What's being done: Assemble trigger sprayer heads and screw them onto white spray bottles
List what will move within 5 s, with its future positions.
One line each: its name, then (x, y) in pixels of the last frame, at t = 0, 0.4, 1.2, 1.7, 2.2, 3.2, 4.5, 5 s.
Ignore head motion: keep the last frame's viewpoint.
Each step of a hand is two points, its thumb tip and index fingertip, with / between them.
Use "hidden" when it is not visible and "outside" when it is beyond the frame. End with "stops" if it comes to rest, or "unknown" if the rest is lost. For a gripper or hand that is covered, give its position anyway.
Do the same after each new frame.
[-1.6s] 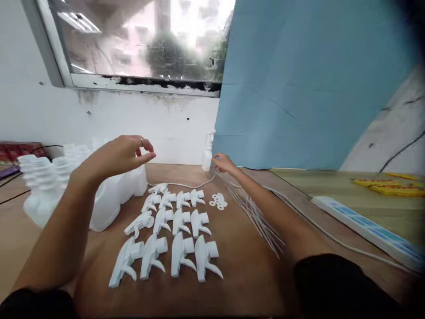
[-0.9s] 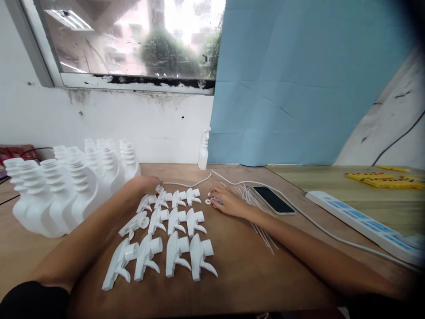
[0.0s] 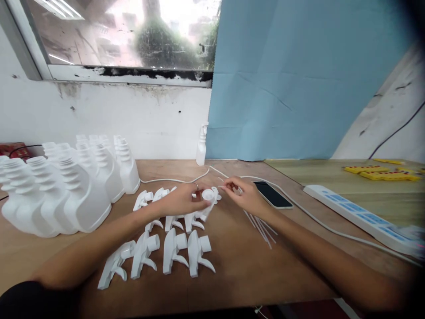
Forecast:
white trigger sprayer head: (209, 199) (211, 215) (210, 220) (210, 222) (209, 222) (211, 217) stops
thin translucent dip tube: hidden hidden hidden hidden hidden (245, 199) (275, 156) (225, 154)
small white gasket ring: (220, 187) (220, 198) hidden hidden hidden hidden hidden hidden
left hand: (209, 203)/(213, 195) (215, 217)/(211, 216) (207, 210)/(209, 211) (204, 215)/(210, 216) (213, 219)/(210, 217) (210, 219)/(214, 207) (211, 219)/(210, 215) (212, 219)/(205, 218)
right hand: (223, 186)/(224, 189) (223, 196)/(221, 198) (218, 219)/(214, 217) (216, 221)/(215, 217) (215, 219)/(216, 220) (232, 189)/(232, 194) (240, 174)/(236, 168) (212, 183)/(211, 183)

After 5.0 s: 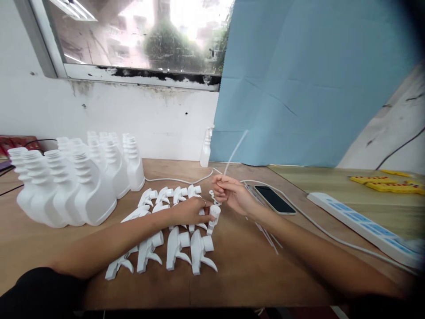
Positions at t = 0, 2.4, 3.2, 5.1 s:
white trigger sprayer head: (213, 217) (210, 181) (210, 184) (256, 123)
thin translucent dip tube: (232, 157) (185, 144) (188, 143) (213, 137)
left hand: (215, 219)/(208, 219) (209, 183)/(208, 183) (209, 189)/(208, 186) (144, 149)/(136, 143)
right hand: (218, 184)/(216, 184) (230, 165)/(219, 165) (257, 316)/outside (249, 134)/(247, 121)

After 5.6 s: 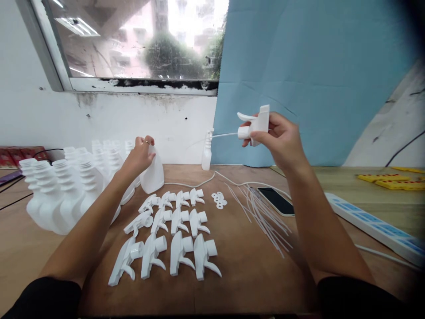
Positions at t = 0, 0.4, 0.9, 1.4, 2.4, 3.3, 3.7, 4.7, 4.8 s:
white trigger sprayer head: (258, 125) (266, 121) (267, 121) (244, 132) (207, 126) (204, 127) (206, 128) stops
white plastic bottle: (152, 172) (152, 167) (154, 168) (164, 169) (183, 185) (186, 188) stops
thin translucent dip tube: (211, 136) (209, 129) (208, 130) (207, 145) hidden hidden hidden hidden hidden
left hand: (155, 155)/(155, 145) (161, 158)/(163, 139) (163, 160)/(169, 141) (180, 163)/(185, 146) (198, 165)/(190, 128) (198, 162)/(187, 123) (198, 162)/(191, 127) (200, 167)/(193, 132) (199, 166)/(193, 131)
right hand: (251, 134)/(251, 123) (258, 129)/(258, 114) (258, 129)/(258, 116) (240, 140)/(237, 126) (212, 131)/(208, 126) (207, 139)/(200, 133) (205, 141)/(201, 136) stops

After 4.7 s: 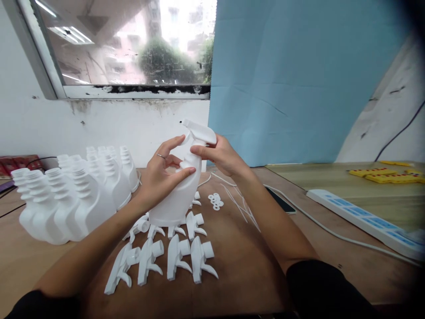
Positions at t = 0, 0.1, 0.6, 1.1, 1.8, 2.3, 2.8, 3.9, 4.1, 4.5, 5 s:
white trigger sprayer head: (199, 134) (198, 133) (203, 137) (206, 140) (207, 140) (203, 138) (200, 135) (207, 141) (216, 138) (224, 132) (191, 129)
white plastic bottle: (176, 191) (175, 192) (171, 196) (172, 198) (171, 196) (173, 193) (178, 197) (191, 199) (202, 191) (208, 187) (192, 165)
left hand: (192, 170)/(184, 136) (192, 169)/(184, 136) (193, 172)/(188, 138) (196, 175)/(192, 141) (197, 177)/(194, 143) (192, 171)/(191, 141) (194, 170)/(191, 139) (205, 180)/(184, 133) (202, 177)/(188, 141) (201, 189)/(206, 178) (190, 171)/(187, 160)
right hand: (194, 147)/(190, 139) (195, 146)/(190, 139) (200, 150)/(200, 127) (197, 158)/(199, 128) (200, 162)/(200, 142) (192, 156)/(203, 151) (195, 147)/(194, 144) (195, 162)/(186, 152) (198, 151)/(192, 152) (202, 139)/(204, 150) (215, 172)/(218, 146)

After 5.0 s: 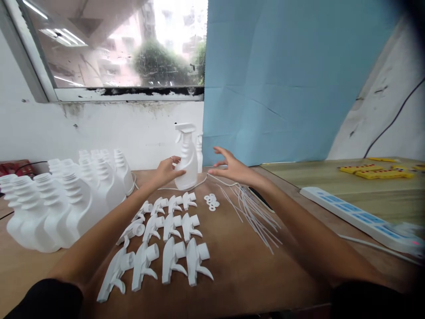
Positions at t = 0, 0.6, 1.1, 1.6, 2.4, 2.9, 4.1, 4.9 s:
white trigger sprayer head: (185, 130) (192, 141) stops
white plastic bottle: (187, 166) (193, 160) stops
white trigger sprayer head: (196, 260) (196, 260) (196, 260) (196, 260) (196, 260) (205, 262) (206, 243) (204, 244)
small white gasket ring: hidden hidden hidden (213, 208) (213, 208) (211, 209) (205, 234) hidden
left hand: (185, 172)/(182, 161) (197, 163)/(189, 155) (194, 164)/(190, 164) unknown
right hand: (209, 173)/(212, 147) (247, 180)/(254, 162) (244, 186)/(249, 167) (240, 193)/(241, 174) (218, 215)/(209, 208) (217, 213)/(207, 206) (214, 240)/(207, 239) (211, 252)/(205, 241)

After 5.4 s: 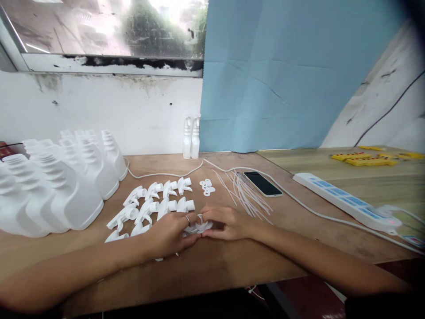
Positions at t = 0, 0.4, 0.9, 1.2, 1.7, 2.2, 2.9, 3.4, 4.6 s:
white trigger sprayer head: (199, 228) (199, 227) (202, 227) (201, 229) (202, 228) (202, 228) (202, 228) (202, 228) (211, 140)
thin translucent dip tube: hidden hidden hidden hidden (238, 196) (229, 168) (241, 181) (231, 175) (174, 124)
left hand: (197, 235)/(199, 227) (197, 235)/(197, 226) (197, 237)/(202, 221) (194, 236)/(203, 224) (195, 238)/(199, 224) (195, 236)/(199, 226) (195, 238)/(203, 222) (198, 239)/(203, 222) (135, 138)/(118, 144)
right hand: (205, 236)/(202, 225) (205, 234)/(201, 226) (215, 207)/(209, 201) (227, 182)/(230, 187) (228, 189)/(237, 194) (228, 171)/(233, 179) (212, 209)/(210, 214) (204, 215)/(205, 222) (204, 152)/(198, 135)

